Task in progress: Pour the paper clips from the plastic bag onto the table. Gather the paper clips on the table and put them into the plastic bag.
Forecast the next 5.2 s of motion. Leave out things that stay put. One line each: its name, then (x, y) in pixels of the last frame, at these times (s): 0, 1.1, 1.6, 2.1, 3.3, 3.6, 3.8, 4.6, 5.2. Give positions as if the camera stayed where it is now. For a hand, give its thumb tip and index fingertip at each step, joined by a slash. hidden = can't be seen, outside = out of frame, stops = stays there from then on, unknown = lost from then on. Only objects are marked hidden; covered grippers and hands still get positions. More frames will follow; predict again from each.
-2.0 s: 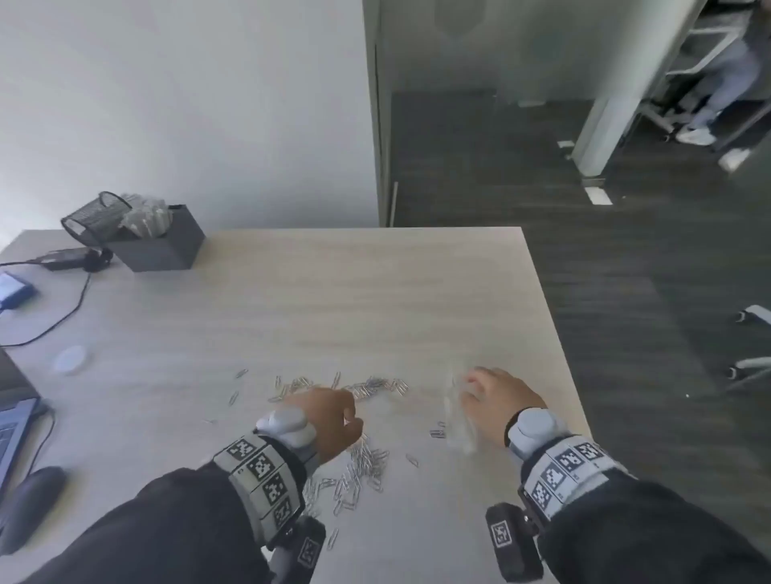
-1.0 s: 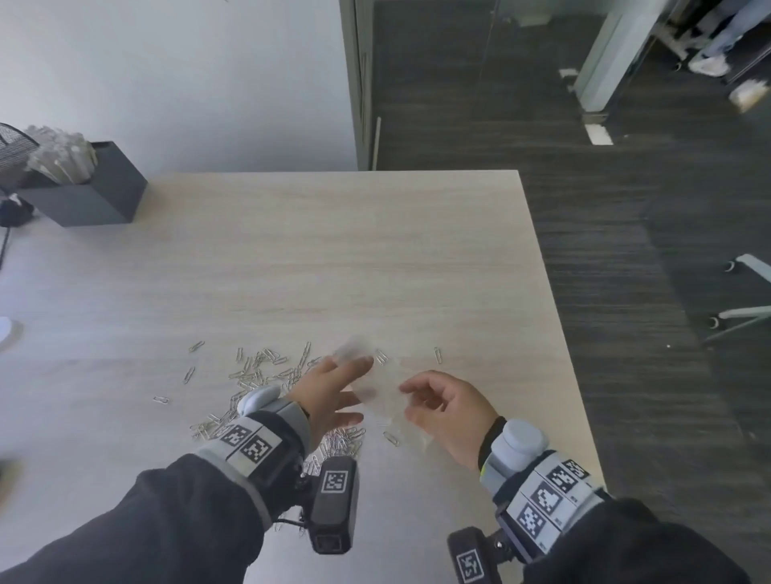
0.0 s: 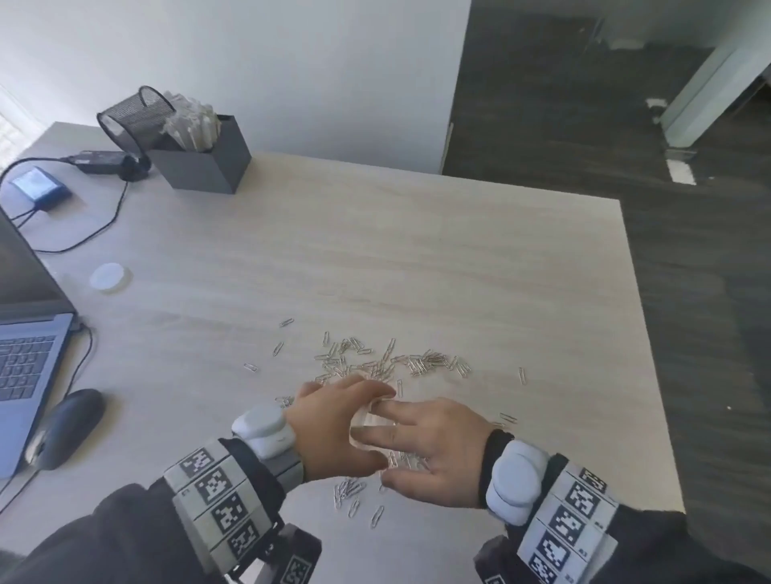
clear plastic bag: (365, 421) (266, 397) (274, 414) (281, 427) (310, 426) (307, 426) (311, 426) (311, 420) (277, 420)
pile of metal paper clips: (379, 391) (365, 412) (367, 412) (363, 412) (339, 408) (339, 408) (339, 408) (374, 416) (352, 408)
left hand: (384, 455)/(394, 394) (293, 406)/(283, 371) (296, 422)/(288, 382) (299, 438)/(295, 391) (327, 441)/(327, 399) (329, 439)/(324, 406) (328, 438)/(323, 404) (329, 441)/(329, 399) (296, 436)/(291, 399)
right hand: (379, 471)/(354, 431) (413, 392)/(442, 350) (397, 403)/(423, 348) (402, 454)/(399, 403) (313, 422)/(310, 414) (310, 411)/(298, 413) (330, 405)/(310, 407) (411, 466)/(428, 427) (375, 421)/(392, 377)

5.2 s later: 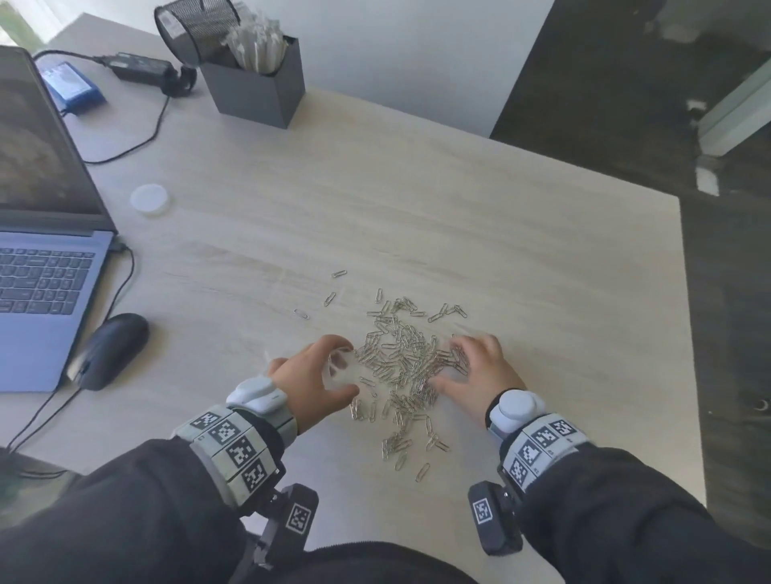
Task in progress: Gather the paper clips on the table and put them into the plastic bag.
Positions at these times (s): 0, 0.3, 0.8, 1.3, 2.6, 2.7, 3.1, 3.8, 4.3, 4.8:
clear plastic bag: (337, 370) (336, 369) (340, 373) (357, 375) (294, 367) (300, 364) (284, 354) (258, 350) (259, 343) (249, 350)
pile of metal paper clips: (402, 368) (399, 368) (396, 375) (402, 374) (392, 375) (390, 377) (384, 371) (367, 388) (381, 392) (360, 401)
left hand: (356, 388)/(352, 351) (356, 389)/(351, 351) (358, 393)/(353, 353) (374, 398)/(371, 355) (313, 385)/(310, 349) (319, 383)/(315, 346) (306, 371)/(298, 336) (280, 363)/(271, 330) (280, 357)/(272, 324) (265, 365)/(261, 332)
right hand: (431, 383)/(447, 343) (408, 431)/(419, 356) (432, 398)/(421, 390) (433, 381)/(434, 381) (402, 329)/(430, 289) (381, 343)/(406, 296) (369, 343)/(385, 290) (337, 376)/(333, 332) (366, 360)/(363, 341) (300, 356)/(296, 330)

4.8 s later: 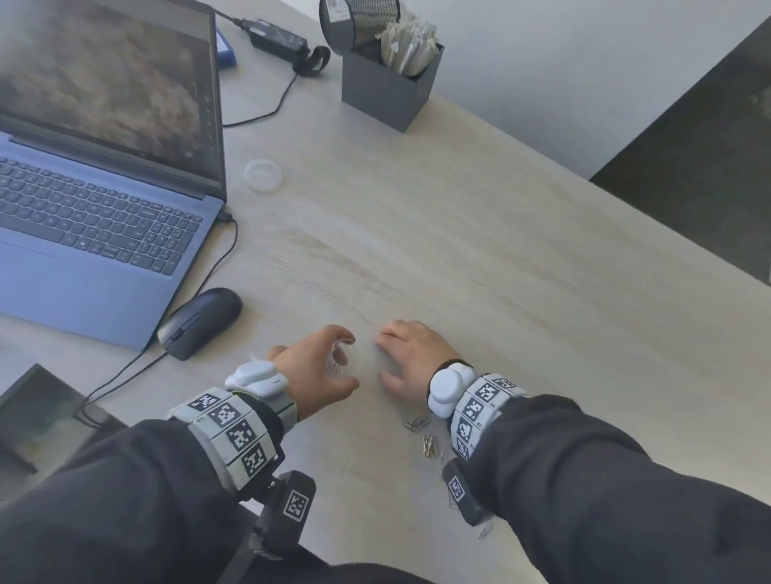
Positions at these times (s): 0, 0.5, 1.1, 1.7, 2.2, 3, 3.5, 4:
clear plastic bag: (339, 358) (390, 364) (427, 373) (444, 374) (447, 384) (458, 399) (464, 399) (467, 398)
pile of metal paper clips: (431, 436) (465, 455) (504, 441) (510, 441) (493, 466) (505, 471) (516, 478) (497, 463)
left hand: (354, 379)/(351, 341) (405, 382)/(404, 345) (440, 394)/(443, 357) (459, 395)/(460, 358) (459, 405)/(460, 357) (462, 420)/(468, 383) (466, 419)/(474, 385) (468, 418)/(477, 384)
right hand: (382, 374)/(380, 344) (457, 450)/(447, 428) (461, 472)/(444, 452) (464, 505)/(436, 470) (487, 483)/(484, 423) (495, 423)/(485, 411) (510, 407)/(504, 391) (490, 463)/(509, 396)

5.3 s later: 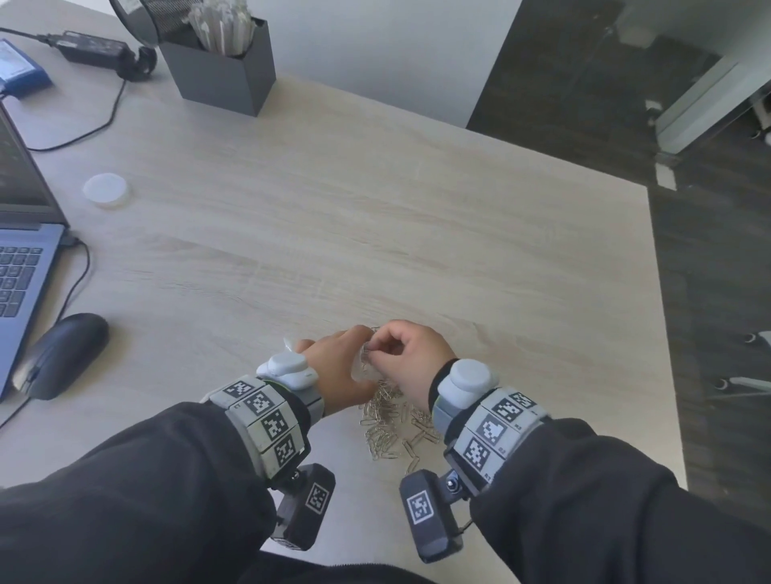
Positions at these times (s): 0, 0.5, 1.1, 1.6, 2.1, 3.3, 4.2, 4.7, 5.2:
clear plastic bag: (364, 362) (339, 351) (316, 347) (314, 346) (316, 346) (365, 375) (361, 367) (361, 372) (361, 377)
pile of metal paper clips: (393, 419) (393, 419) (391, 397) (383, 397) (377, 406) (420, 413) (432, 407) (408, 405) (412, 404)
left hand: (377, 381)/(375, 349) (350, 374)/(354, 338) (324, 364)/(329, 330) (322, 361)/(326, 330) (323, 361)/(327, 329) (371, 389)/(377, 351) (367, 388)/(372, 355) (367, 393)/(372, 360) (369, 397)/(374, 361)
right hand: (370, 354)/(370, 352) (416, 345)/(408, 331) (409, 349)/(402, 323) (391, 368)/(384, 342) (387, 398)/(372, 365) (402, 380)/(401, 375) (449, 434)/(453, 361) (438, 400)/(431, 390) (443, 391)/(439, 385)

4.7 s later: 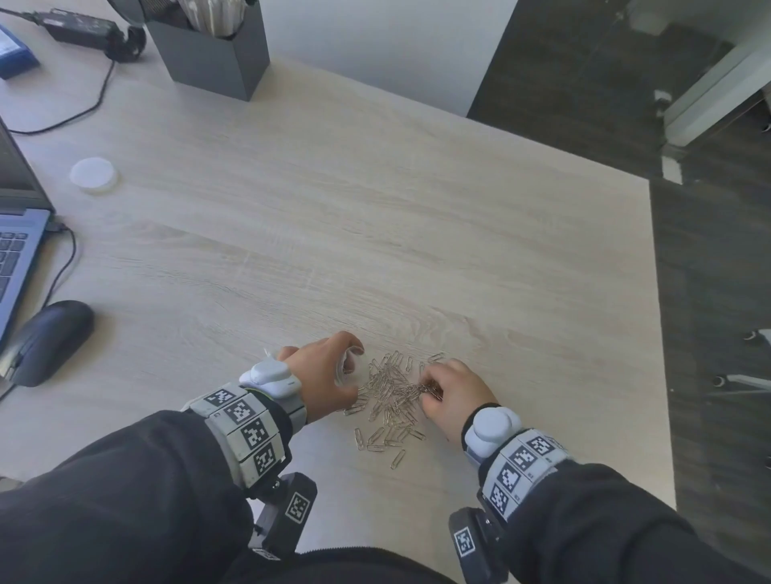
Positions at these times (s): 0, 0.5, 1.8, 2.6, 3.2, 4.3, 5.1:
clear plastic bag: (348, 366) (348, 370) (333, 366) (336, 371) (336, 378) (300, 364) (328, 371)
pile of metal paper clips: (395, 400) (399, 399) (387, 390) (398, 405) (383, 425) (358, 398) (408, 414)
left hand: (353, 386)/(359, 354) (355, 391)/(361, 355) (342, 382)/(345, 346) (343, 380)/(350, 349) (345, 393)/(353, 359) (310, 383)/(312, 341) (336, 391)/(341, 349)
right hand: (426, 395)/(419, 385) (430, 386)/(427, 380) (388, 409)/(409, 344) (422, 384)/(419, 381) (338, 376)/(334, 365) (345, 403)/(343, 359) (427, 381)/(429, 346)

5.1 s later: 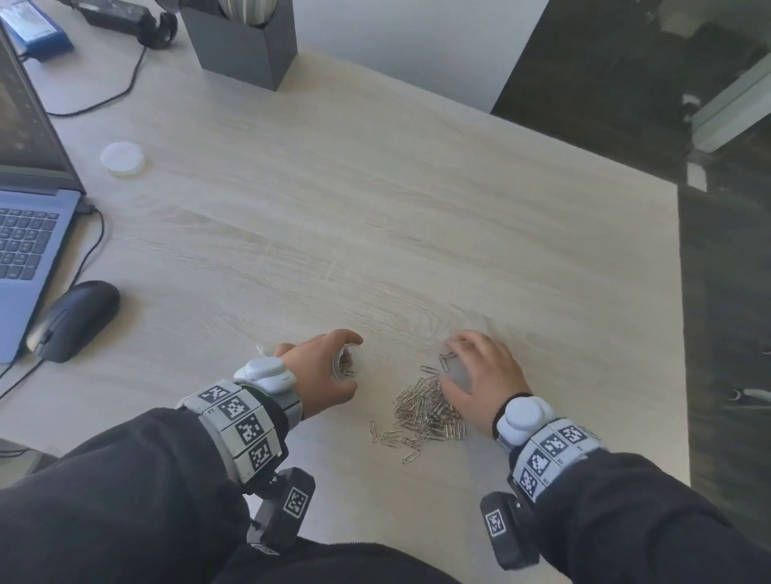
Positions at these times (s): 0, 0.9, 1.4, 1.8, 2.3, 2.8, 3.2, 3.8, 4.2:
clear plastic bag: (346, 362) (365, 374) (366, 374) (370, 374) (363, 369) (363, 370) (344, 361) (350, 370) (355, 373)
pile of metal paper clips: (424, 409) (411, 421) (424, 417) (417, 414) (404, 418) (404, 418) (414, 416) (403, 411) (433, 421)
left hand: (353, 383)/(359, 342) (373, 396)/(380, 353) (373, 394)/(381, 352) (381, 396)/(387, 351) (380, 387)/(379, 354) (372, 390)/(380, 353) (353, 381)/(358, 342) (360, 388)/(367, 347) (363, 393)/(373, 351)
right hand: (443, 378)/(447, 343) (420, 433)/(410, 401) (439, 399)/(435, 396) (405, 375)/(409, 371) (382, 362)/(362, 357) (406, 361)/(385, 363) (422, 391)/(428, 350) (403, 418)/(392, 404) (429, 395)/(427, 394)

